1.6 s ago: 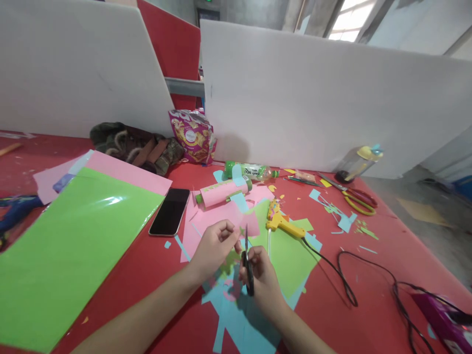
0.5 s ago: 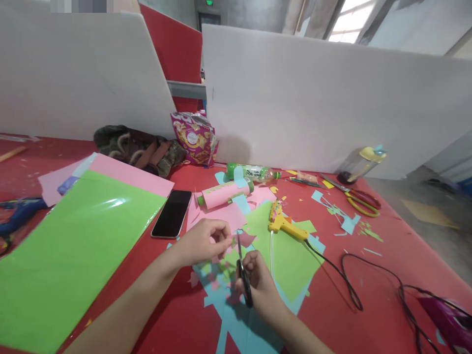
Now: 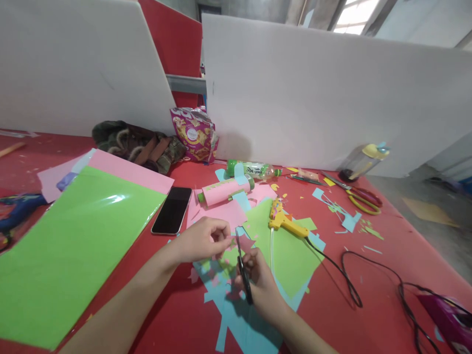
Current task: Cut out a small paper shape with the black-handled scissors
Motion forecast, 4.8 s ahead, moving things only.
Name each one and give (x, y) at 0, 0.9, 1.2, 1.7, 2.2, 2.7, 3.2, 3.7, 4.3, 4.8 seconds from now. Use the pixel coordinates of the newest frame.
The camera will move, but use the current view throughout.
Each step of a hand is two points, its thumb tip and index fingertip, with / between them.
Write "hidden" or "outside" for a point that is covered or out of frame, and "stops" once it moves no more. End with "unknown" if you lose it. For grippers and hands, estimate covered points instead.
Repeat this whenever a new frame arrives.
black-handled scissors: (241, 264) (248, 258) (255, 258) (268, 247) (273, 246) (270, 247) stops
small pink paper shape: (233, 241) (229, 252) (241, 265) (245, 256) (252, 249) stops
left hand: (230, 242)/(225, 247) (227, 253)/(216, 258) (235, 272)/(226, 279) (239, 256)/(237, 263) (255, 252)/(247, 265) (250, 249)/(247, 259) (247, 248)/(245, 260) (250, 249)/(243, 266) stops
right hand: (231, 276)/(246, 266) (235, 271)/(253, 258) (238, 267)/(257, 256) (251, 252)/(269, 247) (256, 248)/(275, 246) (252, 254)/(270, 247) stops

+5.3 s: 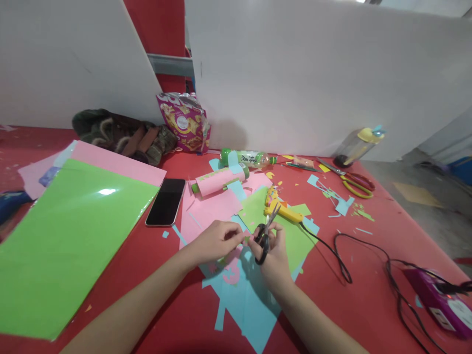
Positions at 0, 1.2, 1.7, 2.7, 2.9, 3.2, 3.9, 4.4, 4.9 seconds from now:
black-handled scissors: (265, 232) (241, 249) (242, 249) (243, 247) (244, 248) (242, 249) (238, 257) (238, 263) (237, 268)
small pink paper shape: (248, 235) (236, 217) (238, 219) (240, 219) (240, 220) (239, 220) (234, 223) (235, 228) (234, 232)
left hand: (246, 233)/(238, 248) (232, 218)/(222, 231) (234, 220)/(226, 233) (236, 221)/(230, 234) (236, 221)/(230, 234) (235, 222)/(229, 233) (232, 226)/(223, 240) (234, 231)/(219, 245) (234, 235)/(217, 246)
right hand: (250, 237)/(267, 232) (247, 264)/(244, 250) (249, 263)/(245, 249) (250, 261)/(246, 252) (252, 262)/(247, 252) (250, 266)/(246, 252) (246, 273)/(242, 258) (247, 282)/(241, 262) (245, 291)/(242, 267)

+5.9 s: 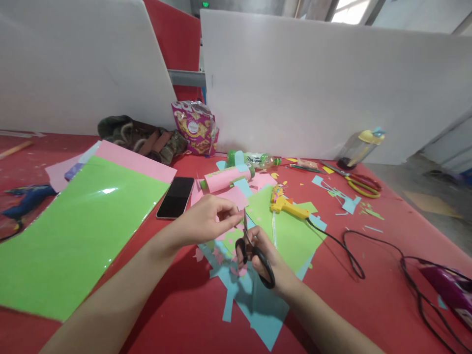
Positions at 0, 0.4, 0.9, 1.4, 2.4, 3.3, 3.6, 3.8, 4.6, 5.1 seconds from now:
black-handled scissors: (247, 244) (246, 243) (246, 241) (246, 241) (251, 236) (257, 233) (257, 232) (256, 232) stops
left hand: (244, 216)/(228, 228) (243, 218)/(227, 230) (241, 217)/(227, 228) (242, 217)/(227, 228) (248, 213)/(235, 228) (256, 212)/(247, 229) (254, 212)/(246, 229) stops
right hand: (255, 260)/(250, 246) (256, 258)/(251, 244) (255, 255)/(251, 243) (256, 254)/(250, 243) (261, 249)/(252, 239) (265, 244)/(256, 237) (264, 244)/(257, 237) (263, 244)/(257, 236) (259, 243)/(257, 239) (255, 244)/(256, 241)

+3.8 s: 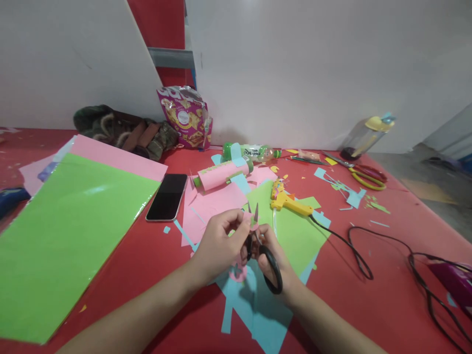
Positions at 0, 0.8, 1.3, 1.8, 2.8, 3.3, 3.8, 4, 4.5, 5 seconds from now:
black-handled scissors: (257, 241) (254, 241) (253, 240) (254, 237) (258, 238) (277, 225) (272, 228) (268, 229) (275, 227) (260, 232)
small pink paper shape: (249, 217) (247, 218) (247, 218) (246, 215) (245, 246) (257, 231) (252, 237) (248, 240) (253, 237) (242, 214)
left hand: (253, 216)/(245, 237) (251, 218)/(243, 238) (250, 218)/(242, 238) (249, 216)/(238, 234) (241, 250)/(233, 266) (258, 234)/(249, 247) (252, 241)/(247, 255) (249, 248)/(239, 260) (255, 239)/(244, 252) (240, 217)/(231, 229)
right hand: (265, 258)/(257, 244) (260, 256)/(258, 246) (256, 256)/(256, 248) (253, 248)/(258, 243) (240, 257)/(260, 234) (259, 231)/(280, 223) (253, 238)/(273, 225) (247, 243)/(269, 227) (255, 234)/(277, 225) (260, 241)/(262, 233)

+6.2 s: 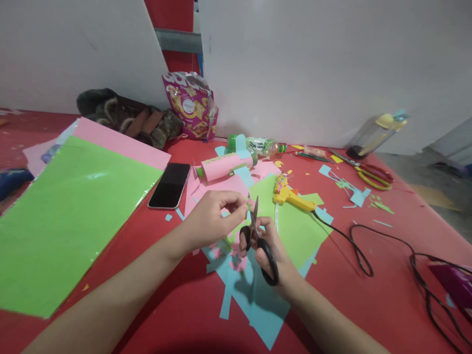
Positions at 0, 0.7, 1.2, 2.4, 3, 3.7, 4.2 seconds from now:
small pink paper shape: (249, 204) (249, 204) (248, 204) (244, 205) (242, 208) (240, 211) (239, 211)
left hand: (245, 208)/(238, 221) (245, 208)/(238, 220) (245, 207)/(238, 221) (239, 211)/(229, 224) (238, 215)/(228, 226) stops
right hand: (261, 252)/(257, 234) (262, 253)/(258, 237) (260, 253)/(256, 235) (253, 256)/(252, 238) (255, 259)/(252, 240) (250, 261)/(250, 240) (250, 259)/(250, 240)

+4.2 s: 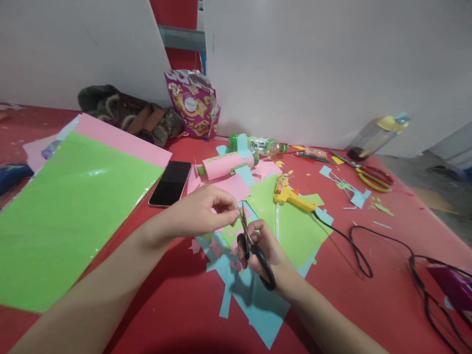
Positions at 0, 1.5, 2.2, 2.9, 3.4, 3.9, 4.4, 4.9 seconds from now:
black-handled scissors: (248, 239) (247, 237) (279, 222) (284, 222) (283, 223) (273, 225) (249, 236) (250, 238)
small pink paper shape: (240, 210) (238, 202) (256, 225) (259, 226) (259, 227) (253, 220) (239, 199) (242, 209)
left hand: (236, 215)/(227, 227) (237, 206)/(224, 218) (248, 225)/(240, 237) (252, 230)/(240, 241) (256, 230)/(243, 240) (251, 221)/(242, 232) (237, 203)/(223, 212) (240, 212)/(228, 224)
right hand: (251, 257)/(251, 239) (248, 252)/(250, 236) (257, 228)/(275, 219) (261, 227)/(281, 220) (260, 227)/(279, 220) (252, 232)/(273, 222) (249, 252)/(255, 239) (249, 258)/(255, 240)

